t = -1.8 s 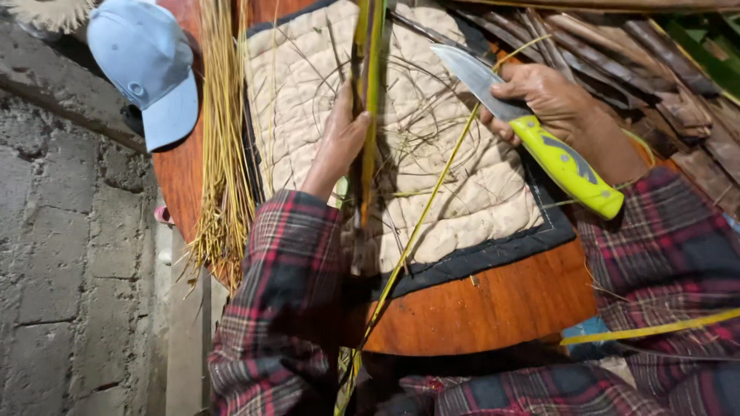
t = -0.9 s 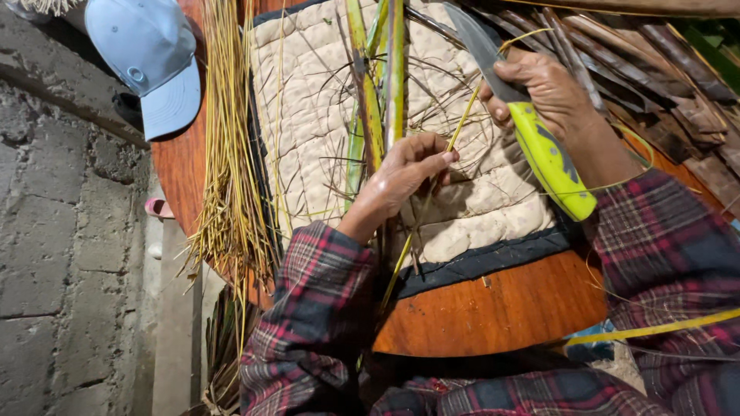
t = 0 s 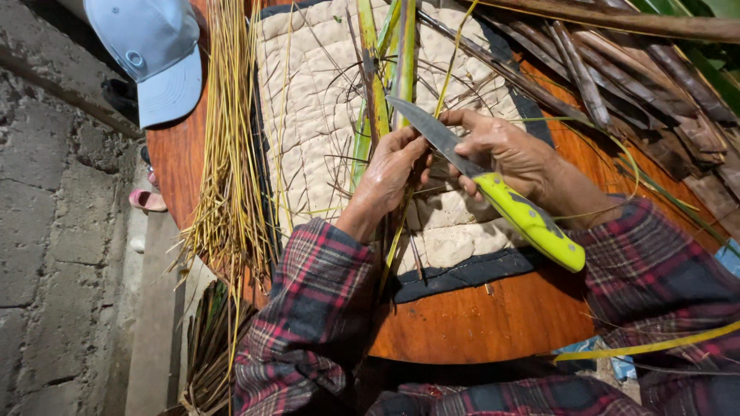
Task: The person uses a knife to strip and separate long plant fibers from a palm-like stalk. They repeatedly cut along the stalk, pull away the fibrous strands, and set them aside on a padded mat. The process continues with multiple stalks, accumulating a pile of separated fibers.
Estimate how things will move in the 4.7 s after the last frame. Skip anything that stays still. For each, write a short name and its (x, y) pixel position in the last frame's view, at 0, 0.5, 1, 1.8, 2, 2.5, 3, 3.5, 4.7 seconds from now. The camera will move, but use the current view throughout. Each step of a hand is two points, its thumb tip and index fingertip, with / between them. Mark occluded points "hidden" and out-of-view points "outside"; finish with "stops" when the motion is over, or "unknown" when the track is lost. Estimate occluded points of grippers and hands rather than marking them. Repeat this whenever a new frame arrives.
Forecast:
knife with yellow-green handle: (488, 184) (485, 187) (487, 192) (486, 186) (488, 184) (509, 152) (507, 149) (484, 187) (484, 184)
left hand: (431, 134)/(434, 141) (429, 145)/(434, 143) (424, 148)/(429, 141) (429, 151)/(424, 152) (429, 153)/(425, 154) (435, 153)/(424, 161) (433, 154)/(423, 165) (431, 147)/(430, 151) (426, 150)/(430, 149)
right hand: (457, 152)/(437, 123) (452, 159)/(433, 130) (452, 165)/(428, 131) (449, 163)/(437, 139) (452, 160)/(440, 138) (471, 124)/(463, 108) (479, 120)/(468, 109) (456, 158)/(439, 131) (455, 160)/(437, 137)

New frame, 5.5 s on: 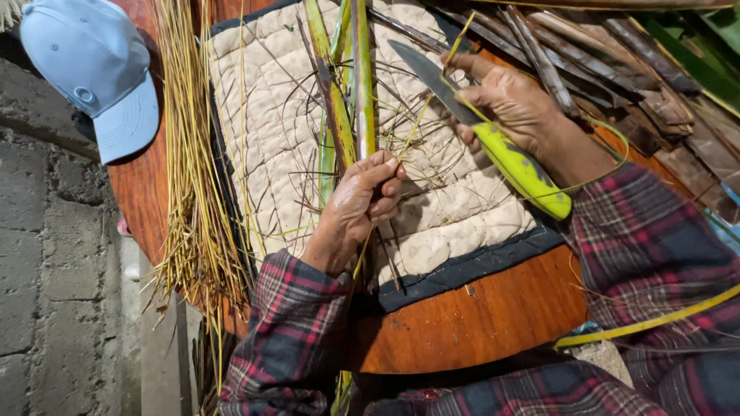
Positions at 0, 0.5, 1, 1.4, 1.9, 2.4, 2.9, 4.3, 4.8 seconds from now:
knife with yellow-green handle: (482, 131) (478, 137) (460, 179) (481, 136) (466, 163) (465, 143) (459, 153) (460, 168) (468, 157)
thin yellow fiber strip: (399, 159) (398, 159) (394, 158) (402, 160) (395, 151) (372, 144) (381, 144) (334, 116) (367, 114)
left hand: (398, 162)/(396, 173) (399, 162)/(399, 174) (395, 161)/(398, 164) (401, 164)/(405, 166) (391, 158)/(401, 152) (369, 144)/(371, 144) (381, 150)/(384, 154) (273, 137)/(278, 128) (329, 132)/(359, 150)
right hand: (457, 97)/(442, 65) (453, 104)/(445, 83) (425, 150)/(403, 123) (453, 104)/(445, 82) (439, 121)/(430, 115) (447, 101)/(443, 91) (435, 115)/(429, 52) (432, 140)/(408, 118) (436, 122)/(419, 100)

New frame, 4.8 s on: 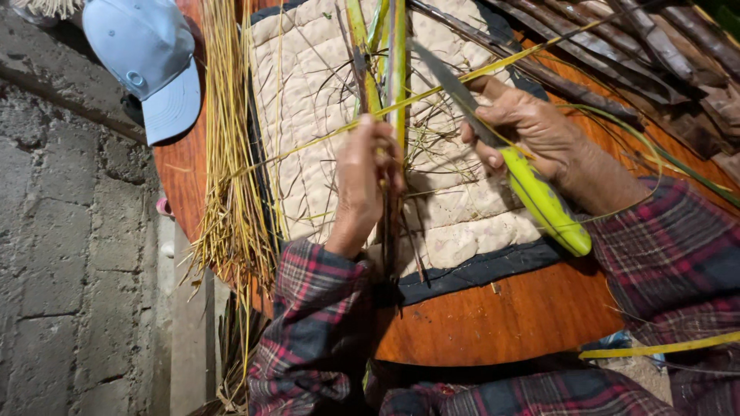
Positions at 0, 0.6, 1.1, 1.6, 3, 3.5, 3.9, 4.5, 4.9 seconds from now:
knife with yellow-green handle: (506, 150) (533, 116) (549, 105) (506, 150) (488, 200) (500, 185) (511, 169) (520, 147) (522, 142)
thin yellow fiber strip: (405, 103) (441, 83) (444, 83) (449, 93) (443, 125) (426, 162) (427, 164) stops
left hand: (366, 120)/(393, 139) (383, 132)/(387, 125) (380, 140)/(385, 137) (406, 144)/(407, 150) (408, 184)/(410, 183) (381, 244)/(386, 246) (369, 268)/(371, 272) (359, 291)/(363, 294) (363, 278)/(368, 279)
right hand: (475, 113)/(459, 90) (514, 75)/(495, 46) (529, 57)/(508, 18) (479, 105)/(468, 82) (447, 177)/(423, 156) (460, 156)/(436, 135) (468, 143)/(459, 121) (483, 114)/(472, 98) (489, 109)/(479, 88)

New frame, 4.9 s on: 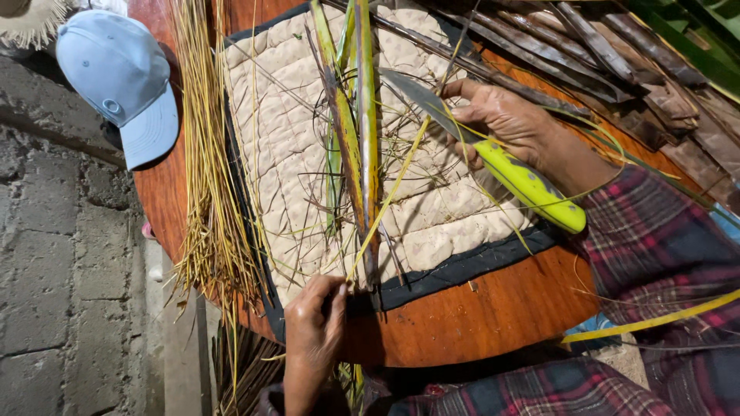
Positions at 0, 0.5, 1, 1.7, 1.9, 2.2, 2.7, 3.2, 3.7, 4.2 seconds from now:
knife with yellow-green handle: (484, 147) (472, 181) (512, 117) (483, 159) (477, 170) (451, 226) (449, 238) (456, 224) (479, 182) (498, 148)
thin yellow fiber strip: (401, 173) (403, 172) (386, 170) (390, 163) (392, 162) (397, 168) (392, 184) (396, 180) (399, 174) (405, 161)
left hand: (343, 287)/(348, 287) (354, 262)/(356, 268) (334, 276)/(333, 286) (355, 237)/(355, 232) (356, 235)/(357, 235) (364, 234)/(364, 234) (366, 234)/(367, 239) (370, 234)/(371, 244) (365, 237)/(368, 243) (354, 235)/(354, 251)
right hand: (451, 118)/(440, 99) (428, 154)/(412, 134) (479, 76)/(469, 68) (451, 121)/(429, 95) (444, 134)/(424, 111) (410, 199)/(388, 182) (400, 216)/(378, 202) (414, 205)/(388, 191) (437, 158)/(415, 144) (458, 119)/(448, 108)

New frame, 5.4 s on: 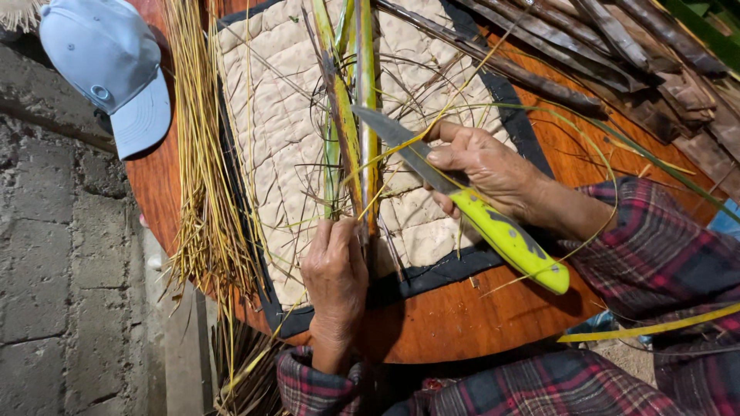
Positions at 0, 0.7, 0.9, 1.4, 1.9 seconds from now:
knife with yellow-green handle: (461, 198) (499, 144) (500, 138) (530, 97) (544, 79)
left hand: (353, 229)/(360, 227) (357, 237)/(362, 243) (353, 239)/(358, 245) (349, 241)/(353, 243) (346, 241)/(348, 247)
right hand: (424, 157)/(410, 143) (457, 114)/(449, 103) (461, 102)/(442, 105) (505, 63)/(493, 59) (518, 40)/(513, 34)

